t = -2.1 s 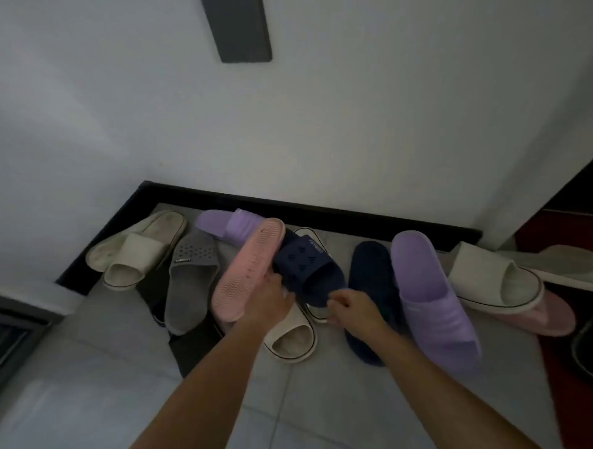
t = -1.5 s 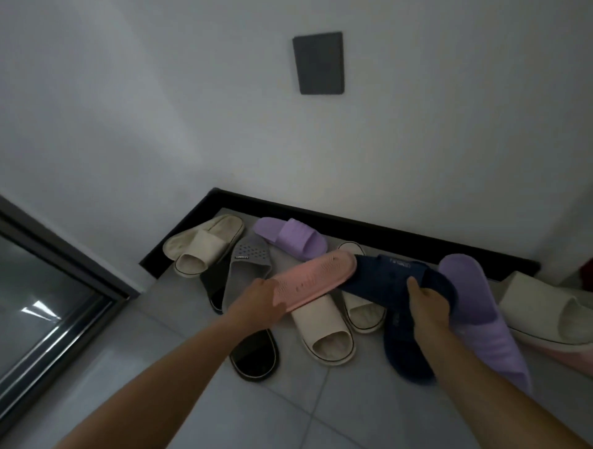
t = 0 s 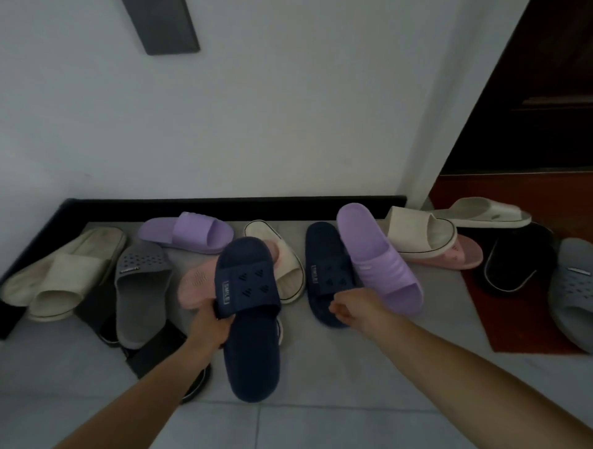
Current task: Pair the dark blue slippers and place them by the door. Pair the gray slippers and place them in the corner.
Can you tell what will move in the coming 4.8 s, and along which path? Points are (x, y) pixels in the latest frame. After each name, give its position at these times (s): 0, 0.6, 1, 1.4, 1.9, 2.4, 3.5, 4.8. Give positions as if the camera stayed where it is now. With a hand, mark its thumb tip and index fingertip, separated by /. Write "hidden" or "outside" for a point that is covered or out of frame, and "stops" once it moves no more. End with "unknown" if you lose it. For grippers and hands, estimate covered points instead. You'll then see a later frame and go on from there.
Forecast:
dark blue slipper: (249, 315) (256, 291) (299, 378) (300, 428) (300, 431) (340, 422) outside hidden
dark blue slipper: (329, 271) (334, 272) (384, 437) outside outside (407, 417) outside hidden
gray perforated slipper: (573, 292) (573, 292) (573, 292) (573, 292) (573, 292) (573, 292) (573, 292) (501, 339)
left hand: (238, 308)/(229, 302) (240, 290)/(235, 279) (284, 359)/(282, 344) (298, 420)/(281, 357) (314, 437)/(314, 353) (356, 409)/(340, 333) outside (431, 341)/(411, 305)
right hand: (334, 301)/(333, 300) (355, 258)/(353, 273) (351, 341)/(385, 350) (347, 378)/(361, 381) outside/(333, 430) (367, 398)/(387, 417) outside (487, 303)/(514, 315)

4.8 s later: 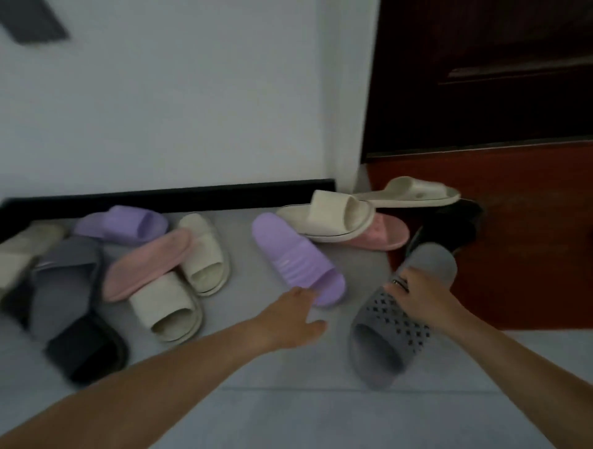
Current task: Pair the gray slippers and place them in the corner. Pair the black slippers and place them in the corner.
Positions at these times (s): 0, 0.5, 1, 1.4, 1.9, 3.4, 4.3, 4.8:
gray perforated slipper: (400, 317) (194, 340) (32, 345) (32, 355) (71, 395) outside outside outside
gray perforated slipper: (65, 287) (65, 287) (65, 287) (60, 277) (28, 284) outside outside outside
black slipper with white trim: (17, 304) (17, 304) (17, 304) (17, 304) (17, 304) (17, 304) (36, 300) (55, 321)
black slipper with white trim: (85, 348) (85, 348) (85, 348) (85, 348) (85, 348) (85, 348) (74, 352) (73, 378)
left hand: (325, 321)/(316, 286) (133, 334)/(147, 318) outside outside outside outside (53, 304)/(23, 290) (63, 303)/(52, 305)
right hand: (385, 281)/(405, 292) (164, 300)/(176, 312) (3, 313)/(19, 321) (22, 293)/(73, 279) outside/(53, 280) outside (60, 349)/(70, 329) (55, 374)/(64, 368)

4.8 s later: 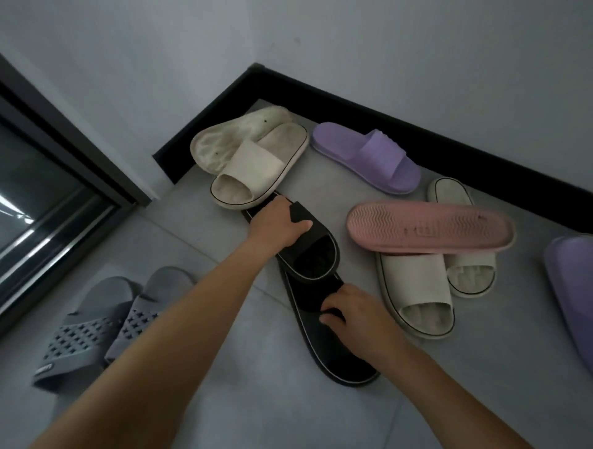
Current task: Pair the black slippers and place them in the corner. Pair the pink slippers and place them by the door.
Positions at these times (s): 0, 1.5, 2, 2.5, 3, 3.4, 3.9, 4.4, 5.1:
pink slipper: (430, 228) (430, 228) (430, 228) (430, 228) (430, 228) (430, 228) (430, 228) (430, 228) (426, 205)
black slipper with white trim: (298, 236) (315, 351) (266, 369) (248, 357) (217, 359) (173, 362) (179, 371) (203, 339) (203, 339)
black slipper with white trim: (326, 319) (322, 419) (323, 369) (307, 373) (275, 388) (229, 388) (256, 322) stops
left hand: (311, 222)/(291, 214) (316, 361)/(311, 361) (292, 341)/(278, 369) (287, 341)/(269, 351) (248, 354)/(235, 362) (208, 355)/(191, 366) (218, 329)/(205, 354) (220, 298)/(207, 328) (398, 244)/(391, 232)
right hand: (318, 308)/(317, 302) (365, 374)/(360, 348) (337, 363)/(355, 316) (314, 364)/(348, 304) (287, 382)/(307, 322) (245, 390)/(270, 321) (265, 334)/(284, 296) (321, 309)/(338, 274) (483, 228)/(482, 221)

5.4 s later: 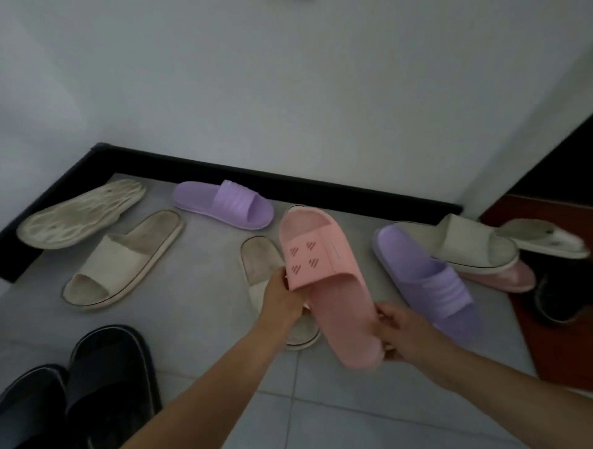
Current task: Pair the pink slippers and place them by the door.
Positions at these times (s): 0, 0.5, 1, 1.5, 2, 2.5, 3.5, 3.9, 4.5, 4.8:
pink slipper: (329, 285) (456, 334) (468, 348) (481, 404) (496, 368) outside (438, 418) outside outside outside
pink slipper: (502, 277) (502, 277) (500, 272) (519, 279) outside outside outside outside outside outside
left hand: (310, 283)/(307, 272) (440, 309)/(437, 285) (448, 329)/(446, 311) (469, 392)/(450, 367) (486, 351)/(473, 325) (487, 444)/(464, 403) (440, 419)/(435, 352) outside/(439, 390) outside outside
right hand: (364, 327)/(357, 323) (542, 340)/(542, 351) (517, 291)/(518, 277) (535, 275)/(542, 271) outside outside (471, 410)/(475, 374) outside/(473, 401) outside outside

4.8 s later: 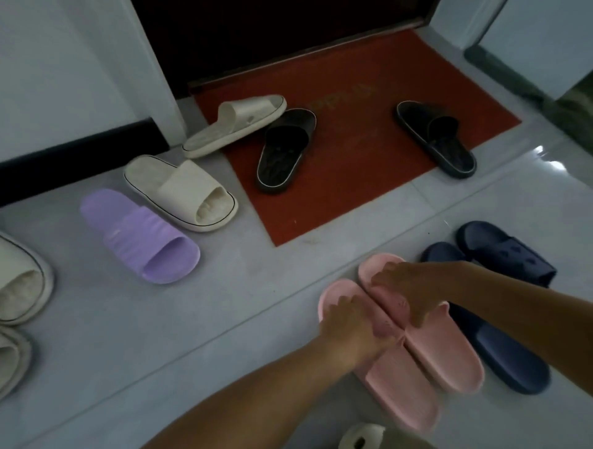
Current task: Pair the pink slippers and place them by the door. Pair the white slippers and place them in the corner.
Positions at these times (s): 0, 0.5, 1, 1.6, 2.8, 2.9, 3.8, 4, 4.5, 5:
pink slipper: (422, 324) (422, 336) hidden hidden hidden hidden hidden hidden hidden hidden
white slipper with black trim: (13, 359) (13, 359) (13, 359) outside (27, 368) (23, 370) outside outside (3, 379) (69, 396)
left hand: (397, 332)/(365, 301) (299, 286)/(281, 268) (13, 302)/outside outside outside outside outside outside outside outside
right hand: (394, 299)/(376, 278) (323, 303)/(299, 256) (158, 295)/(148, 260) (61, 343)/(60, 324) (56, 341)/(66, 346) (41, 339)/(51, 344) outside outside outside/(25, 330) (58, 389)/(82, 336)

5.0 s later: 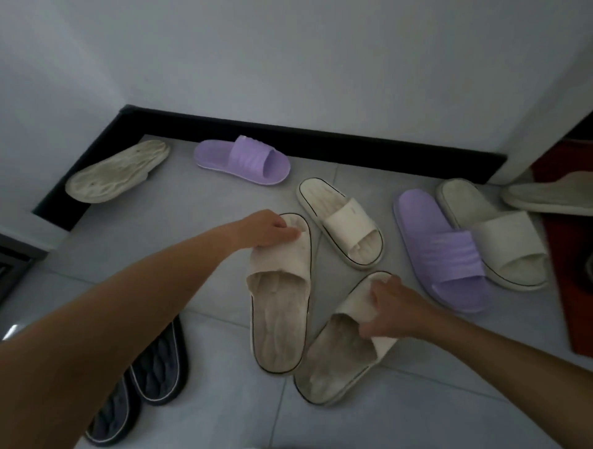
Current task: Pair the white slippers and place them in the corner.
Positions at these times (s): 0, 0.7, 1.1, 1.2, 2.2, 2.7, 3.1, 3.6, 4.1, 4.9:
white slipper with black trim: (347, 338) (361, 370) (370, 370) (365, 368) (264, 316) (268, 295) stops
white slipper with black trim: (281, 292) (301, 335) (299, 350) (300, 351) (207, 339) (210, 321) stops
white slipper with black trim: (118, 171) (118, 171) (118, 171) (118, 171) (118, 171) (118, 171) (118, 171) (117, 168) (156, 146) (296, 204)
left hand: (298, 230)/(275, 239) (333, 282)/(314, 292) (334, 299)/(321, 308) (341, 302)/(333, 306) (239, 323)/(240, 268) (238, 228)/(229, 211) (163, 200)/(145, 196) (111, 188)/(104, 198) (164, 171)/(154, 165) (305, 184)/(303, 191)
right hand: (356, 332)/(373, 301) (372, 363)/(375, 321) (381, 361)/(387, 325) (375, 361)/(379, 325) (296, 321)/(292, 294) (270, 269)/(273, 242) (215, 238)/(213, 210) (211, 249)/(205, 221) (205, 232)/(213, 215) (353, 191)/(353, 180)

